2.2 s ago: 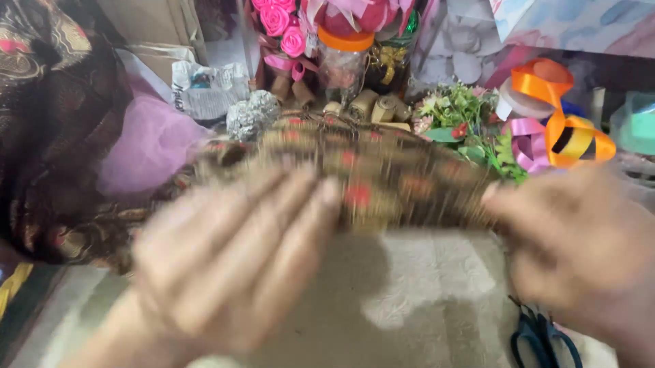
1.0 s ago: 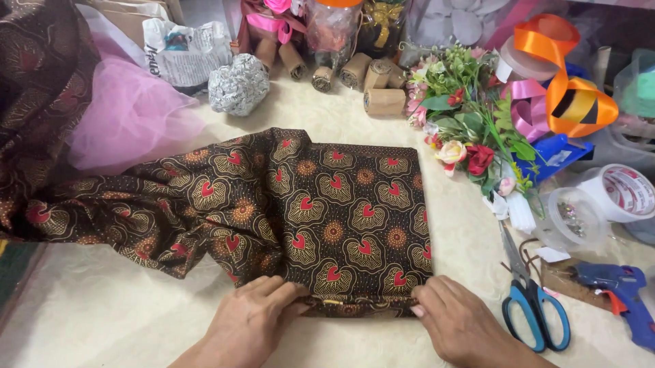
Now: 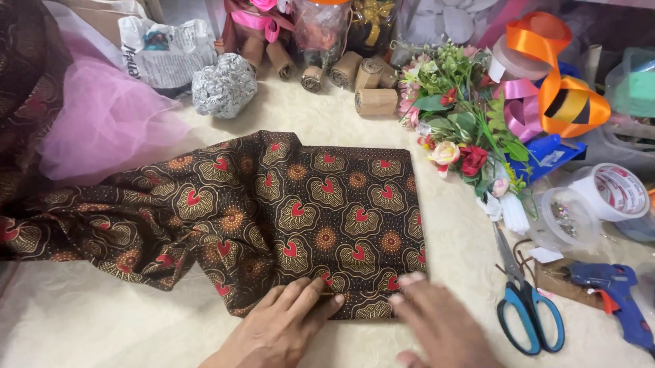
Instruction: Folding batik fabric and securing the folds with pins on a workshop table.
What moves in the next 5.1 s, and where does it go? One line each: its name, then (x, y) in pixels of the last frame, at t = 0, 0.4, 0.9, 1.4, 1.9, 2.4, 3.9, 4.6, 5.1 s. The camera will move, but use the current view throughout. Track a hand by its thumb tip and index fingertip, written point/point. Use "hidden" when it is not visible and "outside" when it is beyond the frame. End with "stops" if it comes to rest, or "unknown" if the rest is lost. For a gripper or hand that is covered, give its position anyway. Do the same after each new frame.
brown batik fabric with red and gold pattern: (274, 215) (269, 218) (266, 219) (262, 219) (323, 358) (277, 278) (277, 285) (279, 289) (282, 295)
left hand: (313, 324)/(340, 299) (298, 325)/(322, 296) (291, 315)/(312, 290) (283, 301)/(309, 274) outside/(358, 281) (309, 202)/(306, 192) (296, 209)/(305, 207) (311, 228)/(304, 224) (310, 255)/(321, 216)
right hand: (401, 358)/(398, 299) (383, 357)/(373, 295) (382, 322)/(375, 286) (395, 292)/(385, 277) (572, 272)/(520, 260) (384, 207)/(375, 203) (415, 217)/(410, 209) (431, 222)/(412, 208) (353, 255)/(360, 249)

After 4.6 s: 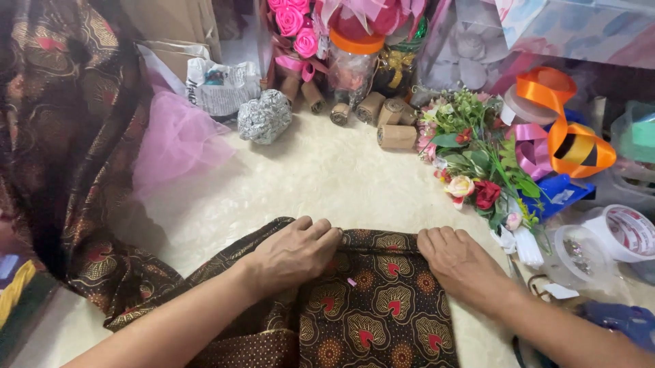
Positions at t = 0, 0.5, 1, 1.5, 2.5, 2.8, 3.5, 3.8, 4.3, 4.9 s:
brown batik fabric with red and gold pattern: (299, 305) (303, 310) (301, 311) (304, 307) (306, 307) (310, 317) (303, 308) (300, 308) (305, 301) (301, 302)
left hand: (334, 247)/(327, 244) (332, 273)/(343, 238) (332, 270)/(342, 236) (330, 271)/(340, 239) (360, 259)/(365, 233) (361, 250)/(369, 229) (332, 247)/(336, 235) (334, 245)/(315, 238) (322, 244)/(305, 244) (316, 238)/(306, 244)
right hand: (446, 251)/(428, 237) (371, 276)/(377, 272) (368, 289)/(362, 290) unknown

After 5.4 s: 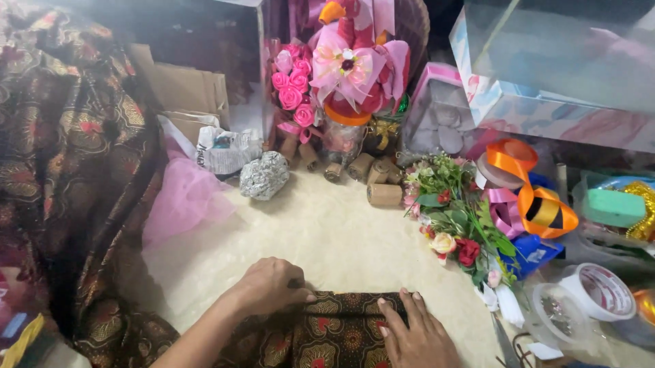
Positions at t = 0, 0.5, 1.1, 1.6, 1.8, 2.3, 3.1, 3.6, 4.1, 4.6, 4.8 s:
brown batik fabric with red and gold pattern: (302, 337) (292, 346) (291, 360) (292, 360) (291, 362) (318, 229) (289, 296) (287, 287) (290, 280) stops
left hand: (314, 296)/(299, 294) (311, 292)/(305, 287) (321, 298)/(319, 286) (322, 300)/(321, 290) (317, 301)/(320, 290) (318, 209)/(309, 197) outside/(314, 365) (314, 352)/(310, 338) (310, 359)/(337, 334) (316, 367)/(336, 339) (317, 348)/(331, 322)
right hand: (383, 327)/(381, 299) (383, 326)/(381, 296) (388, 325)/(380, 298) (394, 305)/(385, 288) (404, 311)/(392, 287) (432, 232)/(431, 216) outside/(397, 362) (406, 363)/(403, 349) (403, 355)/(400, 339) outside/(375, 324) outside/(377, 320)

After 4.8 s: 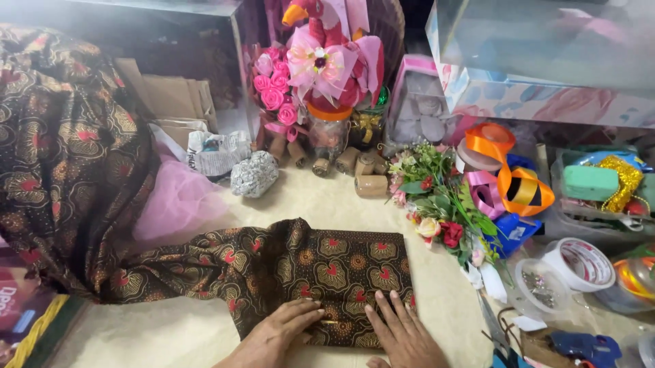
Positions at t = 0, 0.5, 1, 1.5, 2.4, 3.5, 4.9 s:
brown batik fabric with red and gold pattern: (285, 271) (268, 271) (267, 269) (265, 287) (261, 277) (281, 270) (287, 277)
left hand: (312, 336)/(325, 311) (310, 338)/(327, 309) (309, 335)/(327, 311) (312, 336)/(328, 313) (310, 340)/(329, 311) (309, 333)/(328, 312) (296, 348)/(309, 316)
right hand: (366, 365)/(370, 307) (336, 285)/(330, 260) (278, 213)/(303, 223) (217, 270)/(227, 256) (315, 278)/(298, 254) (386, 323)/(392, 323) (415, 347)/(414, 327)

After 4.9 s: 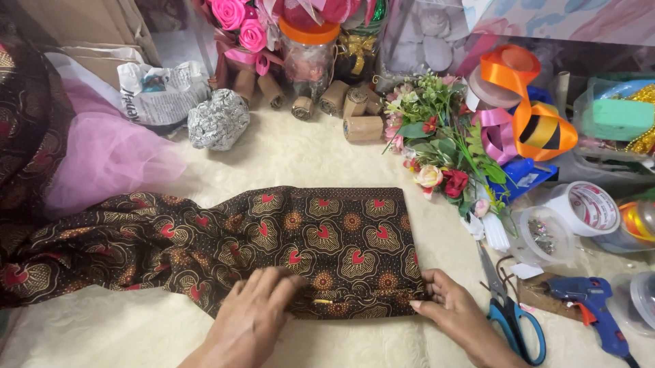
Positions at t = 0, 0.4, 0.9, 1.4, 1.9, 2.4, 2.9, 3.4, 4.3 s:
brown batik fabric with red and gold pattern: (271, 240) (270, 241) (267, 239) (260, 230) (258, 316) (277, 294) (282, 308) (283, 318) (281, 307)
left hand: (287, 316)/(300, 283) (302, 325)/(309, 282) (289, 300)/(313, 273) (274, 279)/(301, 252) (287, 267)/(278, 256) (289, 244)/(291, 231) (294, 250)/(297, 244) (292, 257)/(300, 248) (300, 271)/(295, 255)
right hand: (413, 304)/(410, 282) (412, 303)/(413, 269) (389, 312)/(386, 279) (413, 277)/(396, 263) (413, 255)/(398, 235) (378, 230)/(369, 223) (393, 234)/(377, 230) (410, 248)/(377, 233) (381, 245)/(380, 235)

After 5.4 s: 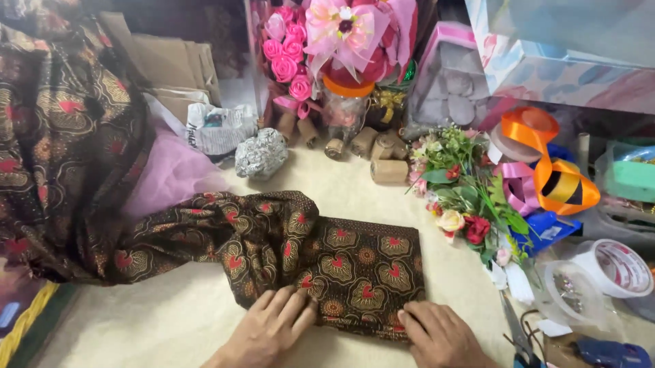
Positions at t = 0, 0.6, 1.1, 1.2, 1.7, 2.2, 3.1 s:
left hand: (302, 316)/(312, 302) (300, 317)/(296, 304) (309, 306)/(293, 292) (309, 304)/(291, 290) (309, 330)/(295, 311) (307, 327)/(298, 307) (324, 338)/(358, 309)
right hand: (421, 331)/(405, 314) (406, 334)/(403, 317) (406, 315)/(403, 306) (405, 312)/(404, 301) (410, 341)/(408, 332) (380, 357)/(378, 315) (381, 361)/(379, 311)

